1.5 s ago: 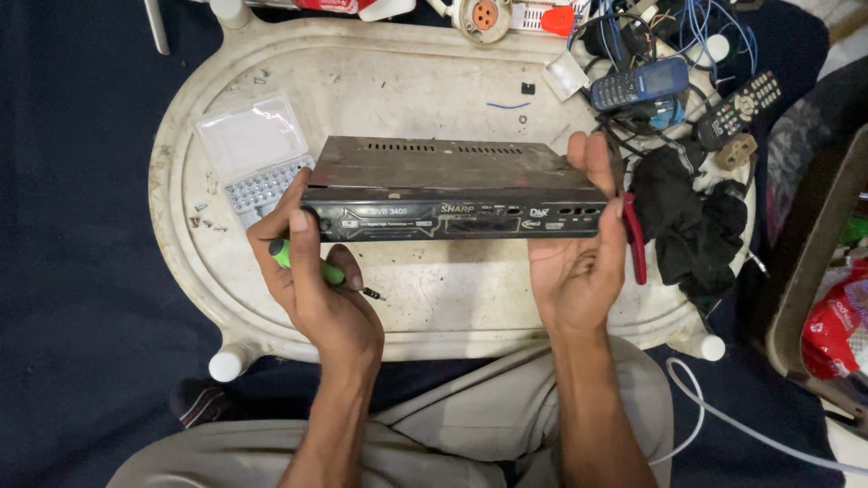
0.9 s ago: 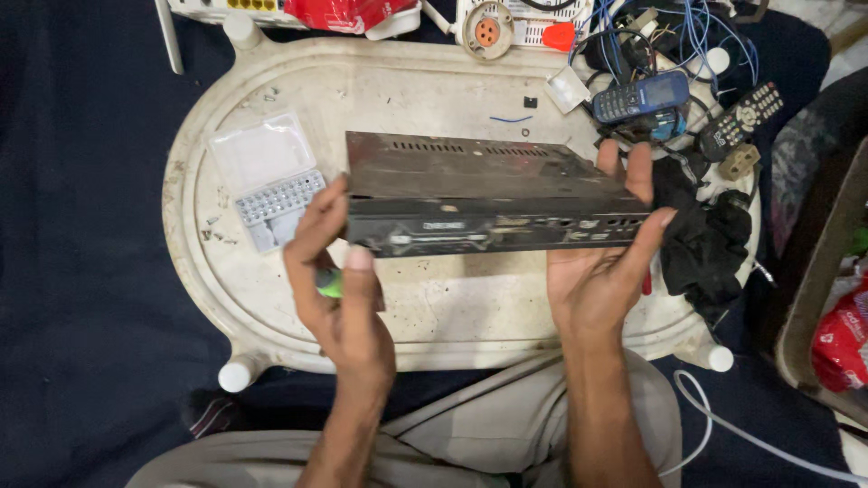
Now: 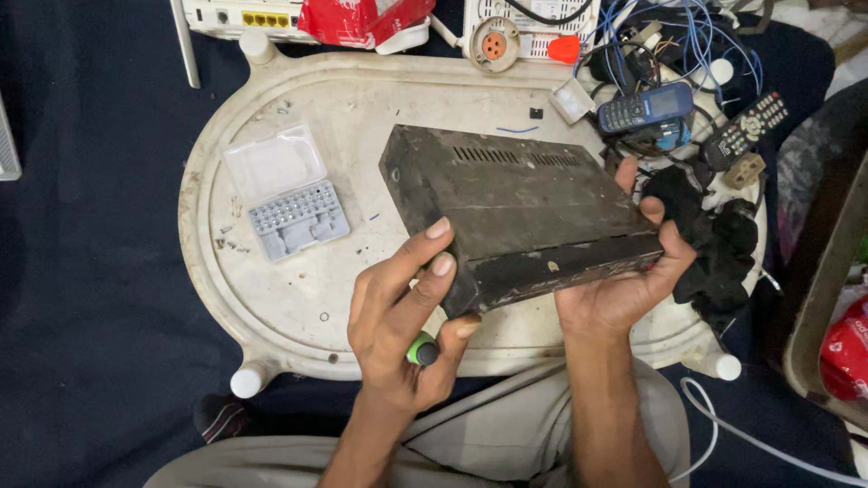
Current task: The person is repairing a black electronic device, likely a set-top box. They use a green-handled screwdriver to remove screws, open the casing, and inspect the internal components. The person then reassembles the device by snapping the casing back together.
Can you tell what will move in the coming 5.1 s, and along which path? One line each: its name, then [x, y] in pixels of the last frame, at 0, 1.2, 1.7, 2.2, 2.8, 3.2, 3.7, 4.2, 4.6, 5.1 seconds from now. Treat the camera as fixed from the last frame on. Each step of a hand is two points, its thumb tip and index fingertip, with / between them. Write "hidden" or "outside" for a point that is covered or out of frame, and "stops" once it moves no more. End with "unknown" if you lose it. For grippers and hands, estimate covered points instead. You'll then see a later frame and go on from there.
black set-top box: [515, 217] [478, 249] [464, 249] [472, 227] [482, 236] [499, 239] [495, 237] [520, 273] [510, 279] [512, 265]
green-handled screwdriver: [420, 348] [467, 378] [447, 339] [383, 299] [278, 260] [301, 250] [327, 232] [469, 328] [453, 316] [466, 322]
left hand: [480, 312]/[446, 261] [525, 336]/[473, 272] [495, 302]/[460, 246] [443, 267]/[409, 222] [329, 211]/[319, 167] [352, 210]/[345, 169] [366, 204]/[366, 180] [537, 319]/[534, 237] [524, 327]/[524, 236] [518, 311]/[501, 213]
right hand: [675, 226]/[652, 210] [592, 218]/[555, 209] [563, 225]/[533, 223] [609, 214]/[555, 200] [593, 246]/[646, 189] [574, 245]/[651, 190] [547, 249]/[603, 210] [524, 289]/[572, 229] [515, 318]/[553, 248] [519, 304]/[549, 229]

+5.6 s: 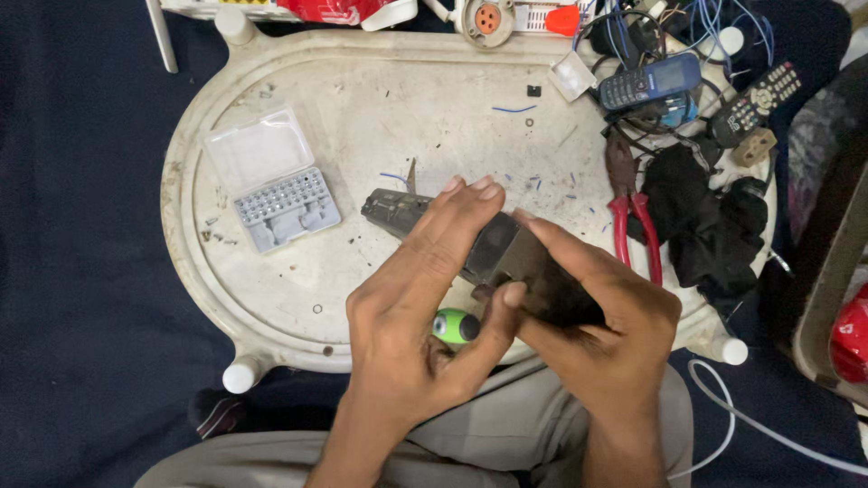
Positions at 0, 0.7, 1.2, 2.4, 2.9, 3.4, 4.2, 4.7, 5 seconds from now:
black set-top box: [495, 255] [491, 254] [493, 251] [506, 245] [505, 248] [506, 238] [469, 196] stops
green-handled screwdriver: [453, 325] [439, 312] [443, 312] [413, 311] [399, 291] [335, 239] [298, 241] [310, 240] [311, 241]
left hand: [508, 288]/[483, 202] [518, 303]/[472, 198] [535, 319]/[478, 191] [454, 273]/[479, 223] [443, 262]/[465, 222] [368, 205]/[377, 202] [344, 204]/[344, 202] [355, 207]/[345, 188] [355, 209]/[347, 191]
right hand: [512, 294]/[541, 219] [518, 304]/[539, 216] [508, 302]/[548, 212] [525, 284]/[578, 196] [540, 267]/[589, 191] [594, 240]/[631, 181] [586, 195]/[588, 146] [598, 186]/[579, 161] [593, 190]/[586, 161]

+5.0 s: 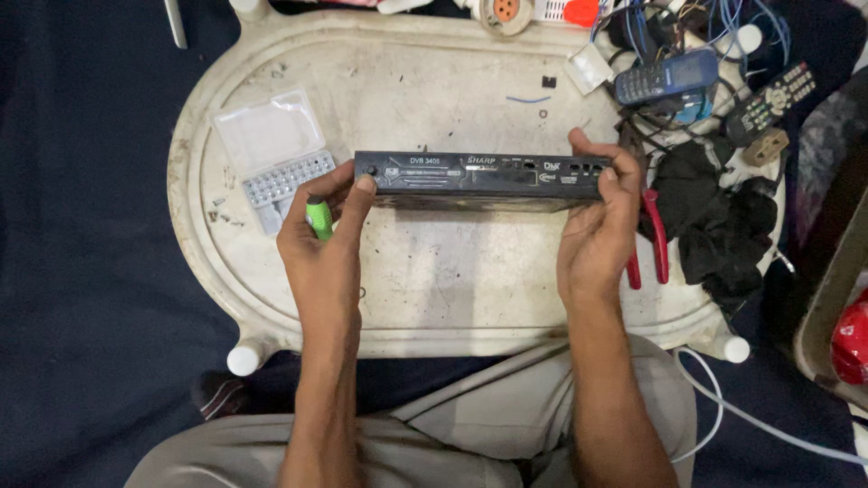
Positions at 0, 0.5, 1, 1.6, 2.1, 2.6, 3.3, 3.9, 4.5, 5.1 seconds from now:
black set-top box: [480, 180] [499, 193] [477, 171] [460, 203] [480, 215] [475, 218] [469, 214] [464, 215] stops
green-handled screwdriver: [320, 220] [326, 217] [351, 251] [333, 252] [464, 320] [462, 311] [441, 302] [413, 304] [415, 302] [402, 299]
left hand: [367, 188]/[358, 169] [358, 197]/[371, 191] [417, 217]/[390, 168] [442, 236]/[367, 144] [472, 302]/[515, 219] [457, 301]/[515, 219] [482, 262]/[499, 211] [473, 257]/[464, 211] [477, 262]/[473, 212] [473, 258]/[460, 211]
right hand: [609, 177]/[602, 148] [433, 231]/[423, 154] [516, 218]/[551, 143] [491, 253]/[513, 176] [506, 269]/[536, 204] [508, 280]/[535, 208] [508, 283]/[537, 214] [517, 270]/[542, 202] [520, 272]/[540, 197] [536, 267]/[556, 195]

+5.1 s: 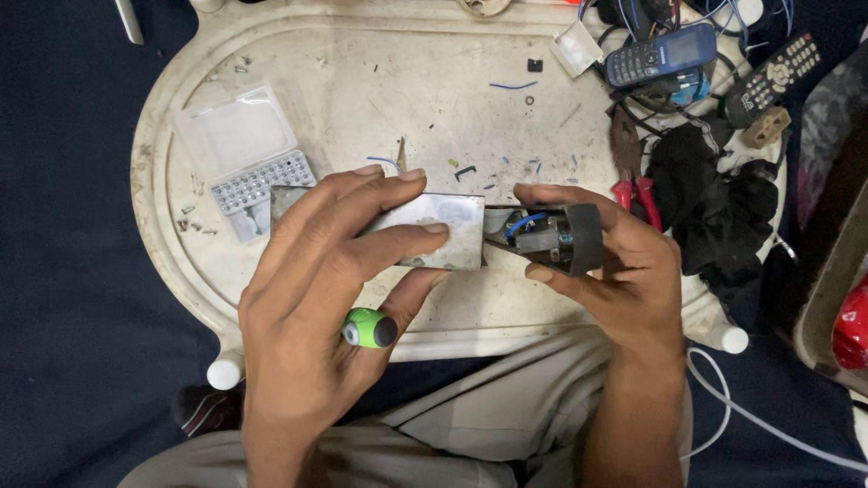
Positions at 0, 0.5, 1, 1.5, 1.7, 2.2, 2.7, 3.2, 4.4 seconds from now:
black set-top box: [437, 224] [435, 221] [434, 221] [448, 224] [447, 223] [446, 223] [448, 221] [457, 218] [412, 223]
green-handled screwdriver: [368, 328] [369, 329] [371, 333] [391, 332] [395, 331] [396, 331] [404, 327] [407, 324] [338, 323]
left hand: [449, 275]/[429, 229] [450, 273]/[426, 227] [448, 277]/[429, 231] [458, 283]/[449, 234] [459, 281]/[451, 231] [461, 281]/[453, 235] [468, 276]/[456, 231] [456, 281]/[456, 228] [435, 274]/[404, 228]
right hand: [523, 273]/[542, 195] [506, 272]/[529, 194] [501, 268]/[532, 189] [519, 257]/[542, 182] [514, 263]/[544, 185] [508, 270]/[531, 190] [516, 259]/[537, 183] [536, 239]/[553, 164] [482, 280]/[514, 201]

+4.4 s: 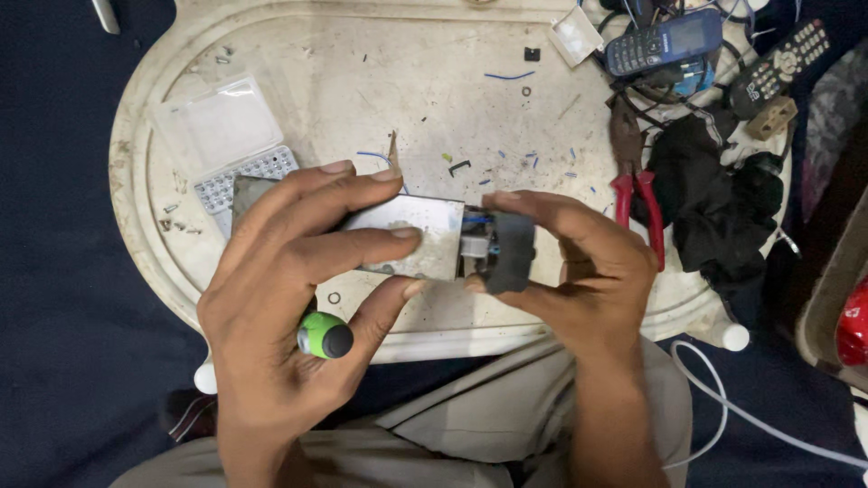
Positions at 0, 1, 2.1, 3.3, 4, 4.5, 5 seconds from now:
black set-top box: [404, 224] [409, 227] [409, 216] [393, 211] [380, 215] [392, 216] [416, 220]
green-handled screwdriver: [323, 335] [350, 346] [386, 340] [381, 335] [367, 340] [371, 335] [396, 347]
left hand: [428, 279]/[394, 232] [447, 291]/[421, 246] [454, 288]/[417, 240] [494, 311]/[387, 254] [495, 299]/[386, 250] [490, 301]/[381, 246] [503, 315]/[408, 258]
right hand: [479, 281]/[512, 198] [470, 282]/[507, 210] [471, 276]/[491, 194] [456, 272]/[488, 192] [444, 278]/[473, 196] [446, 270]/[478, 191] [464, 272]/[507, 186]

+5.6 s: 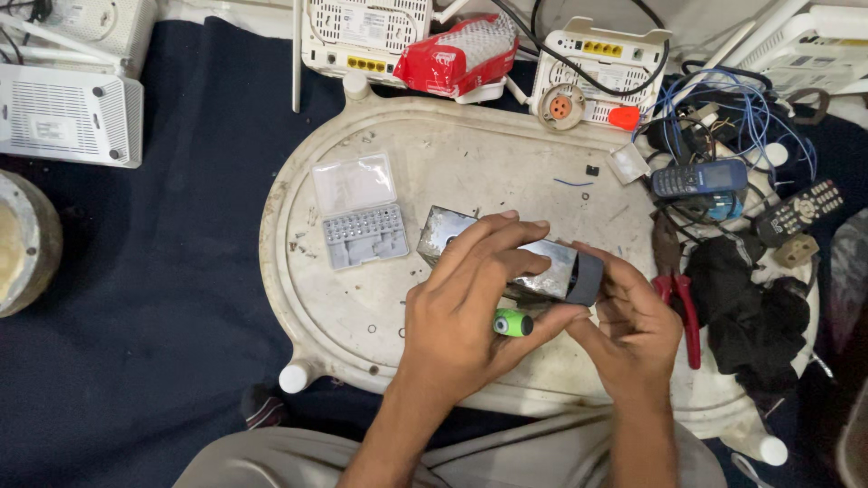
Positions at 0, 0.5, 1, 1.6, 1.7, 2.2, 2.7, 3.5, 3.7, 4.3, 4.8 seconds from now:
green-handled screwdriver: [510, 323] [502, 328] [497, 328] [502, 326] [502, 326] [501, 329] [528, 333] [537, 337] [535, 336] [532, 332] [529, 323]
left hand: [576, 310]/[533, 265] [561, 306]/[533, 261] [542, 303]/[541, 272] [546, 302]/[542, 270] [546, 302]/[541, 270] [546, 305]/[544, 270] [551, 302]/[559, 265] [559, 300]/[562, 262] [557, 300]/[568, 263] [564, 305]/[555, 262] [567, 300]/[545, 264]
right hand: [561, 312]/[588, 250] [559, 313]/[589, 251] [556, 313]/[587, 252] [557, 312]/[590, 251] [558, 313]/[590, 252] [555, 313]/[586, 251] [560, 308]/[594, 248] [567, 313]/[589, 251] [569, 313]/[590, 253] [576, 316]/[604, 261] [575, 319]/[597, 259]

